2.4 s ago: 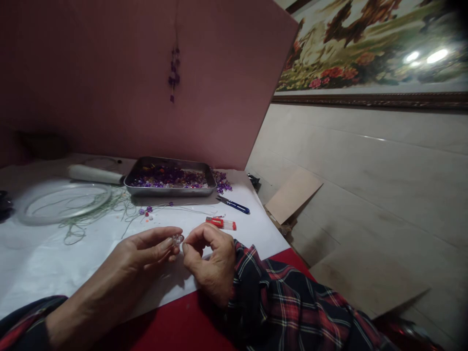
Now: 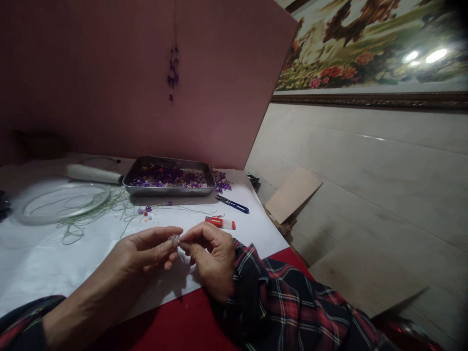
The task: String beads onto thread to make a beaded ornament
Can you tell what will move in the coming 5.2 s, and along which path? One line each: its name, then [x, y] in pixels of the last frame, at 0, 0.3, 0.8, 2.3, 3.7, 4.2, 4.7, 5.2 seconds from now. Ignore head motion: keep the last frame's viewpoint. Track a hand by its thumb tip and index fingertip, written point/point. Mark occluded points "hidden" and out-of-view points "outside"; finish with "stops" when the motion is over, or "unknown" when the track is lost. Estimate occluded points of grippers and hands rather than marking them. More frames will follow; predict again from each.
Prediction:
right hand: [182, 241]/[178, 245] [182, 237]/[178, 235] [182, 236]/[182, 241] [186, 247]/[188, 261] [185, 251]/[185, 262] [185, 251]/[186, 264] [186, 239]/[183, 251] [181, 233]/[183, 243]

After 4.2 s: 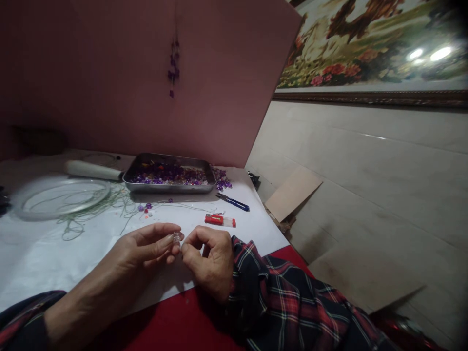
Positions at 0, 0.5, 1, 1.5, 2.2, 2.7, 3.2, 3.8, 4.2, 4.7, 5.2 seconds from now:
right hand: [185, 247]/[187, 260] [187, 236]/[183, 248] [182, 230]/[184, 240] [170, 242]/[177, 249] [172, 244]/[178, 248] [167, 238]/[175, 249] [168, 235]/[176, 251] [171, 240]/[182, 244] [164, 239]/[183, 237] [171, 241]/[179, 241] [169, 247]/[172, 238]

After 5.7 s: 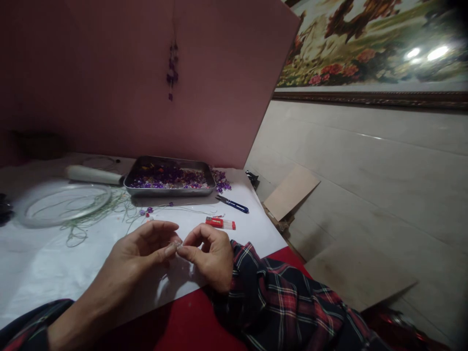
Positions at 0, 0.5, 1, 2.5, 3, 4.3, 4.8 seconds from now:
small clear beaded ornament: [178, 247] [176, 244] [176, 241] [188, 252] [184, 247] [181, 244] [180, 243]
left hand: [181, 244]/[175, 230] [182, 244]/[176, 233] [182, 243]/[177, 235] [192, 249]/[187, 253] [189, 243]/[181, 251] [192, 251]/[184, 239] [191, 247]/[183, 243]
right hand: [176, 248]/[184, 251] [182, 244]/[183, 251] [186, 241]/[186, 243] [193, 241]/[195, 245] [190, 239]/[191, 243] [192, 227]/[197, 230] [188, 232]/[188, 234]

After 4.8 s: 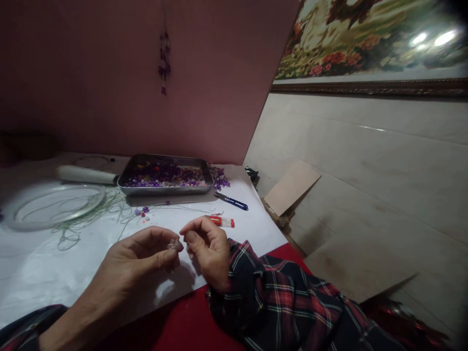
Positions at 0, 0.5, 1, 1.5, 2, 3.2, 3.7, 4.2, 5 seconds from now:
left hand: [186, 249]/[177, 244] [176, 237]/[181, 233] [178, 245]/[174, 249] [180, 242]/[182, 235] [178, 242]/[181, 236] [174, 242]/[174, 235] [179, 243]/[177, 239] [178, 242]/[180, 244] [179, 241]/[182, 243]
right hand: [184, 233]/[183, 235] [180, 236]/[182, 243] [177, 240]/[178, 250] [183, 236]/[180, 247] [179, 239]/[184, 252] [188, 234]/[185, 235] [177, 239]/[179, 242] [180, 235]/[180, 237] [174, 240]/[177, 247]

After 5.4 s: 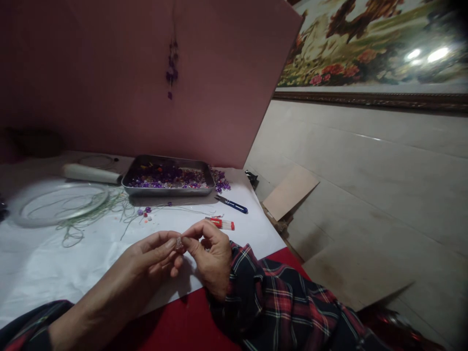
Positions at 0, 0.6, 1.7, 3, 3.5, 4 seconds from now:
left hand: [183, 240]/[182, 244] [185, 243]/[184, 239] [177, 247]/[178, 235] stops
right hand: [182, 237]/[181, 243] [178, 238]/[180, 245] [182, 241]/[182, 249] [180, 247]/[179, 255] [178, 243]/[180, 252] [180, 241]/[183, 247]

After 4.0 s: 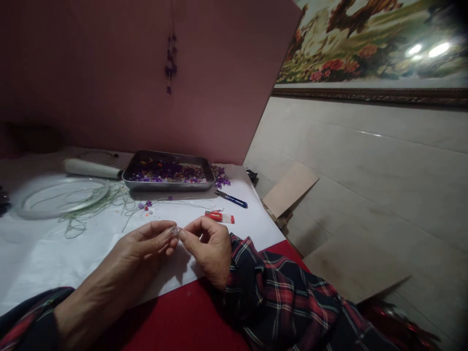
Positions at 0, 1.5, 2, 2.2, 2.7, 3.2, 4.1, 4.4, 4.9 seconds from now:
small clear beaded ornament: [176, 232] [178, 232] [176, 235] [176, 234] [176, 233] [177, 232] [164, 228] [165, 226] [164, 223]
dark blue thread snips: [232, 199] [232, 199] [232, 199] [232, 199] [232, 199] [232, 199] [229, 197] [228, 197] [204, 207]
left hand: [178, 236]/[176, 229] [179, 232]/[179, 232] [177, 236]/[179, 228] [178, 235]/[179, 226] [177, 237]/[176, 225] [179, 234]/[175, 223] [169, 224]/[167, 215] stops
right hand: [180, 231]/[183, 238] [181, 228]/[178, 230] [179, 230]/[183, 231] [179, 231]/[182, 234] [179, 231]/[179, 232] [183, 229]/[183, 233] [233, 197]/[231, 197] [224, 201]/[227, 194] [205, 210]/[194, 204]

